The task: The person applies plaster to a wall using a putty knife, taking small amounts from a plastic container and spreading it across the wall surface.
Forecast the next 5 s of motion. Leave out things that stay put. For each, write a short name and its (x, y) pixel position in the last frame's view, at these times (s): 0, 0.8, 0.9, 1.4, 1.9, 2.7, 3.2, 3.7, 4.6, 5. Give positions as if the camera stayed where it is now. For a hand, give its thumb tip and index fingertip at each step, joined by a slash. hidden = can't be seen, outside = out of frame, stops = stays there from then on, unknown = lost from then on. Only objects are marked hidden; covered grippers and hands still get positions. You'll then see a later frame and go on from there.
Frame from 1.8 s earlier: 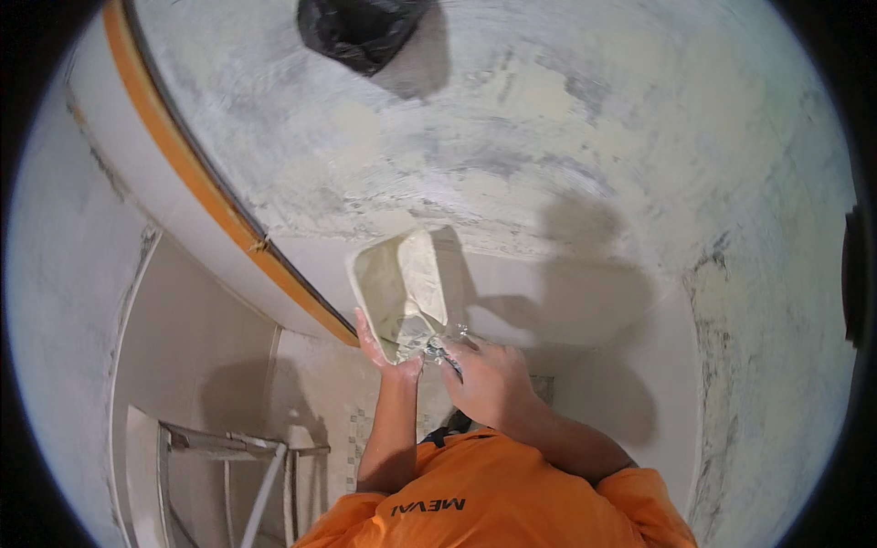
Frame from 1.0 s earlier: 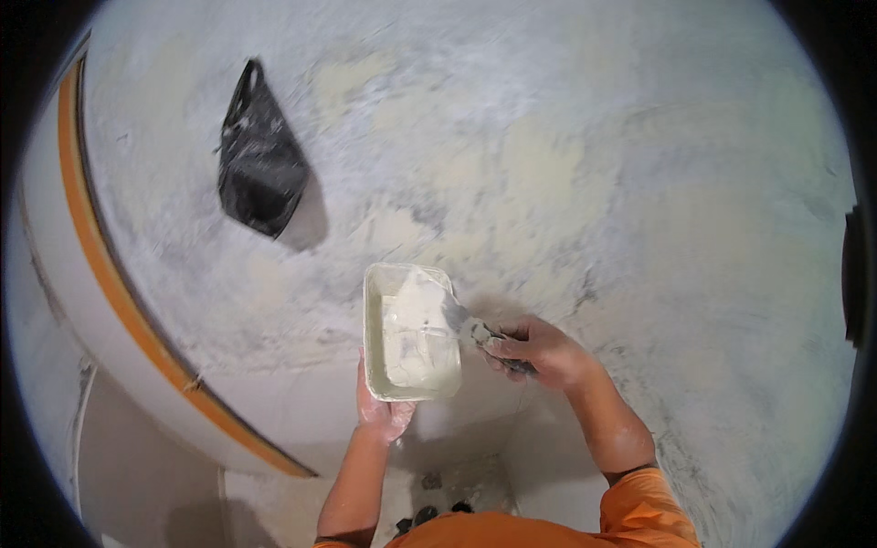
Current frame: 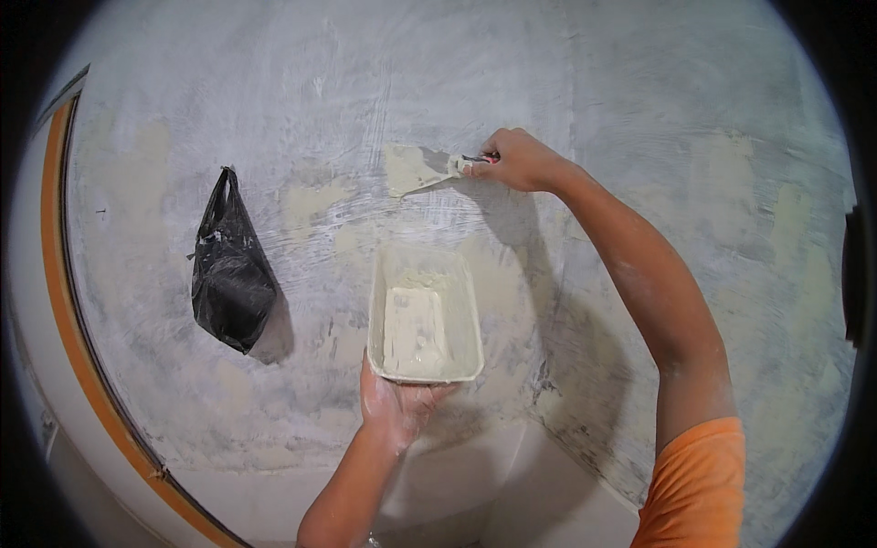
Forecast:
plastic tub of plaster: (423, 314) (385, 345) (389, 348) (388, 351) (399, 351) (393, 361) (371, 368) (385, 381) (334, 395) (316, 406)
putty knife with red and black handle: (451, 166) (456, 184) (438, 212) (521, 62) (495, 221) (492, 174) (518, 199) (521, 299) (450, 172) (399, 312)
left hand: (379, 330)/(423, 315) (335, 362)/(380, 344) (339, 362)/(384, 344) (340, 368)/(385, 348) (349, 374)/(389, 357) (343, 382)/(383, 361) (331, 392)/(368, 366) (364, 412)/(371, 380) (296, 421)/(321, 394) (273, 436)/(296, 409)
right hand: (471, 172)/(503, 176) (488, 174)/(511, 156) (457, 200)/(473, 172) (530, 69)/(554, 50) (502, 233)/(518, 252) (503, 214)/(511, 186) (545, 242)/(548, 211) (538, 338)/(543, 296) (474, 231)/(480, 173) (423, 362)/(415, 319)

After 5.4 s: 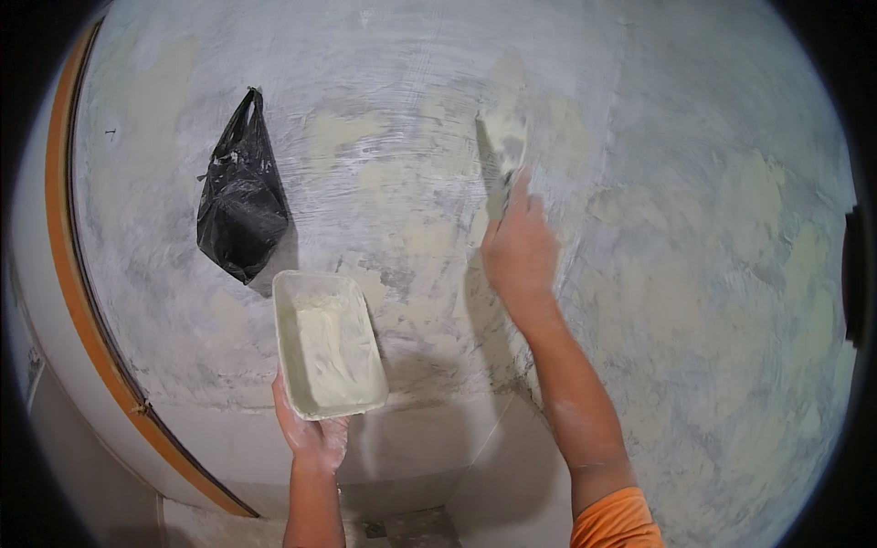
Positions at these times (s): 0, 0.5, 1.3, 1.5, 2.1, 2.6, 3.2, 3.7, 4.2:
plastic tub of plaster: (329, 344) (320, 354) (312, 389) (311, 390) (347, 416) (346, 412) (393, 427) (384, 422) (383, 442)
putty knife with red and black handle: (511, 167) (490, 246) (475, 281) (446, 339) (447, 407) (409, 428) (431, 426) (458, 468) (487, 494)
left hand: (279, 367)/(311, 346) (280, 381)/(307, 355) (278, 408)/(294, 384) (279, 410)/(295, 388) (299, 426)/(323, 412) (303, 426)/(330, 412) (348, 440)/(375, 425) (337, 437)/(364, 423) (331, 448)/(358, 431)
right hand: (501, 235)/(522, 183) (503, 300)/(515, 249) (474, 330)/(487, 290) (453, 381)/(459, 351) (445, 417)/(440, 413) (418, 441)/(402, 433) (437, 440)/(432, 420) (463, 484)/(457, 473) (498, 516)/(497, 496)

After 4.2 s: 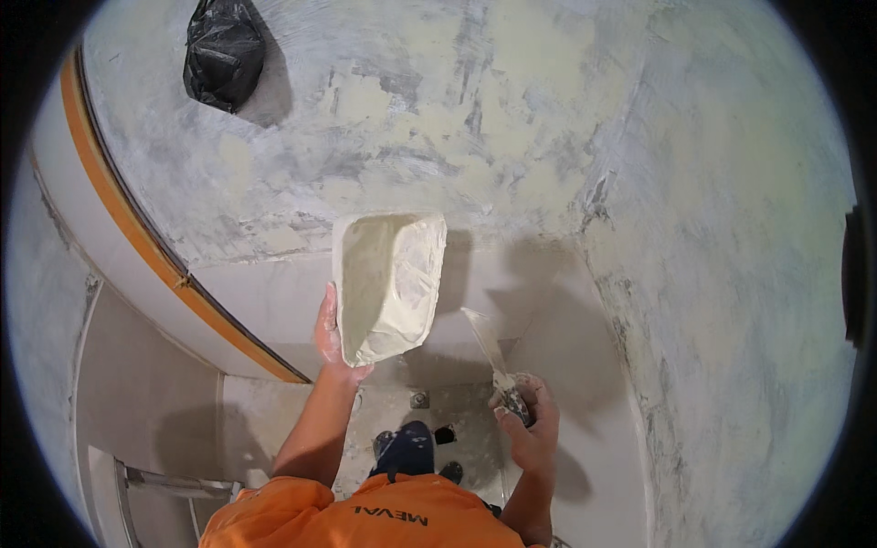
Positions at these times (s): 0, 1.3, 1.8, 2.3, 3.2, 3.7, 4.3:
plastic tub of plaster: (389, 285) (470, 292) (468, 292) (473, 300) (423, 313) (448, 310) (453, 310)
putty knife with red and black handle: (500, 373) (480, 363) (478, 360) (483, 373) (431, 372) (469, 352) (478, 331)
left hand: (326, 288)/(364, 271) (415, 283)/(456, 275) (415, 286)/(455, 278) (424, 291)/(459, 287) (388, 312)/(411, 308) (407, 312)/(434, 307) (411, 316)/(449, 309)
right hand: (505, 406)/(512, 378) (494, 402)/(498, 365) (488, 403)/(492, 369) (498, 406)/(502, 375) (448, 387)/(445, 393) (479, 374)/(470, 371) (499, 369)/(507, 340)

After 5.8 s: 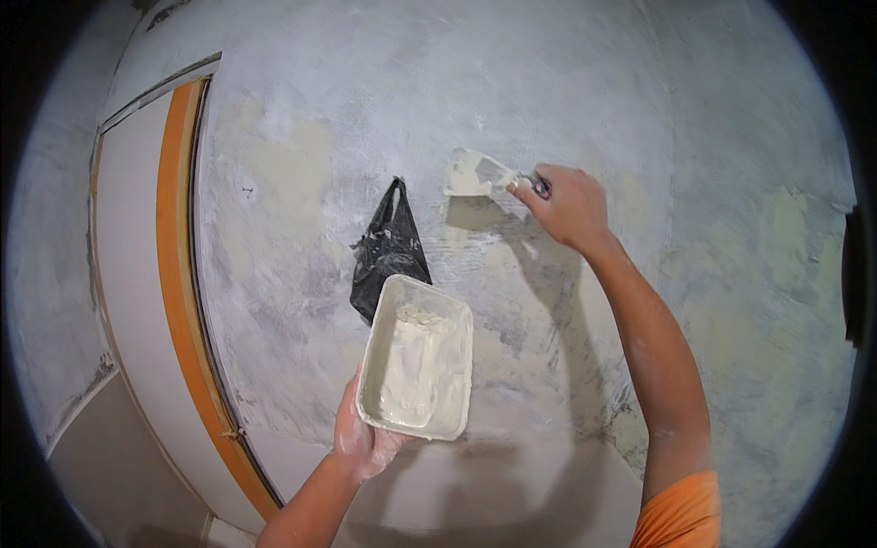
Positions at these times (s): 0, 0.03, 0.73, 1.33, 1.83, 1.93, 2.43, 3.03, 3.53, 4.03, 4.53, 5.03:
plastic tub of plaster: (417, 359) (413, 357) (441, 369) (444, 384) (399, 398) (400, 393) (386, 392) (415, 389) (424, 389) (452, 379) (431, 393) (438, 402)
putty knife with red and black handle: (504, 178) (496, 169) (600, 169) (485, 190) (546, 127) (484, 153) (599, 221) (550, 229) (552, 154) (608, 202) (554, 291) (529, 192)
left hand: (363, 367)/(409, 360) (358, 366)/(404, 359) (438, 438)/(421, 379) (394, 392)/(437, 389) (348, 422)/(384, 403) (357, 423)/(388, 400) (346, 423)/(377, 404) (382, 415)/(404, 397) (374, 406)/(402, 395) (396, 386)/(441, 381) (376, 407)/(410, 397) (380, 408)/(416, 401)
right hand: (514, 190)/(542, 199) (507, 179)/(537, 187) (604, 179)/(640, 195) (497, 195)/(523, 179) (553, 139)/(595, 142) (484, 162)/(529, 163) (598, 230)/(632, 238) (551, 242)/(585, 236) (551, 163)/(580, 189) (604, 215)/(633, 232) (542, 309)/(568, 309) (536, 228)/(551, 210)

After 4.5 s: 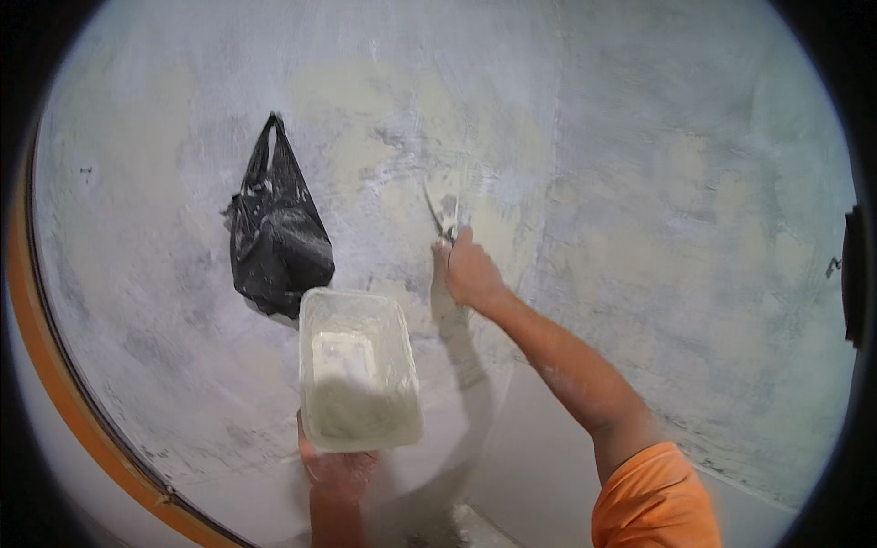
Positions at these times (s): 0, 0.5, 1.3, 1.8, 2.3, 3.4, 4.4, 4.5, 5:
plastic tub of plaster: (358, 370) (371, 378) (339, 396) (309, 414) (315, 407) (309, 402) (259, 437) (256, 444) (244, 470)
putty knife with red and black handle: (449, 227) (422, 124) (370, 156) (410, 202) (406, 280) (411, 159) (357, 342) (370, 385) (413, 298)
left hand: (306, 409)/(334, 382) (309, 408)/(345, 386) (294, 433)/(316, 402) (320, 455)/(288, 417) (345, 446)/(302, 417) (264, 433)/(292, 400) (225, 462)/(248, 435) (239, 484)/(234, 455) (259, 510)/(229, 484)
right hand: (441, 248)/(465, 244) (432, 162)/(446, 142) (382, 193)/(390, 182) (430, 260)/(434, 223) (427, 322)/(429, 297) (431, 209)/(433, 188) (374, 377)/(379, 346) (389, 420)/(393, 392) (431, 305)/(406, 331)

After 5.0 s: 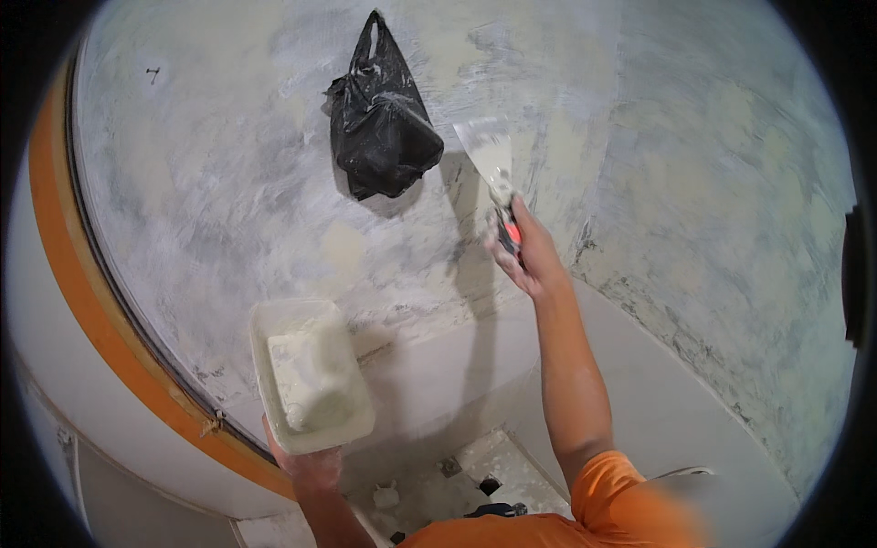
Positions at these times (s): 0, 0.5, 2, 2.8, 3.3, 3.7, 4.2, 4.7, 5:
plastic tub of plaster: (311, 375) (341, 372) (295, 405) (351, 403) (372, 399) (386, 405) (369, 399) (351, 378) (319, 353)
putty knife with red and black handle: (500, 188) (469, 247) (415, 424) (400, 377) (397, 462) (414, 407) (430, 401) (417, 411) (420, 358)
left hand: (325, 419)/(293, 393) (356, 409)/(314, 385) (262, 433)/(277, 406) (314, 413)/(327, 396) (344, 409)/(354, 402) (350, 410)/(362, 399) (340, 414)/(352, 405) (316, 406)/(334, 385) (277, 388)/(298, 358)
right hand: (518, 195)/(492, 220) (475, 252)/(473, 296) (428, 438)/(425, 428) (420, 403)/(412, 377) (400, 475)/(392, 455) (415, 397)/(423, 405) (459, 368)/(453, 379) (459, 420)/(429, 412) (451, 364)/(420, 354)

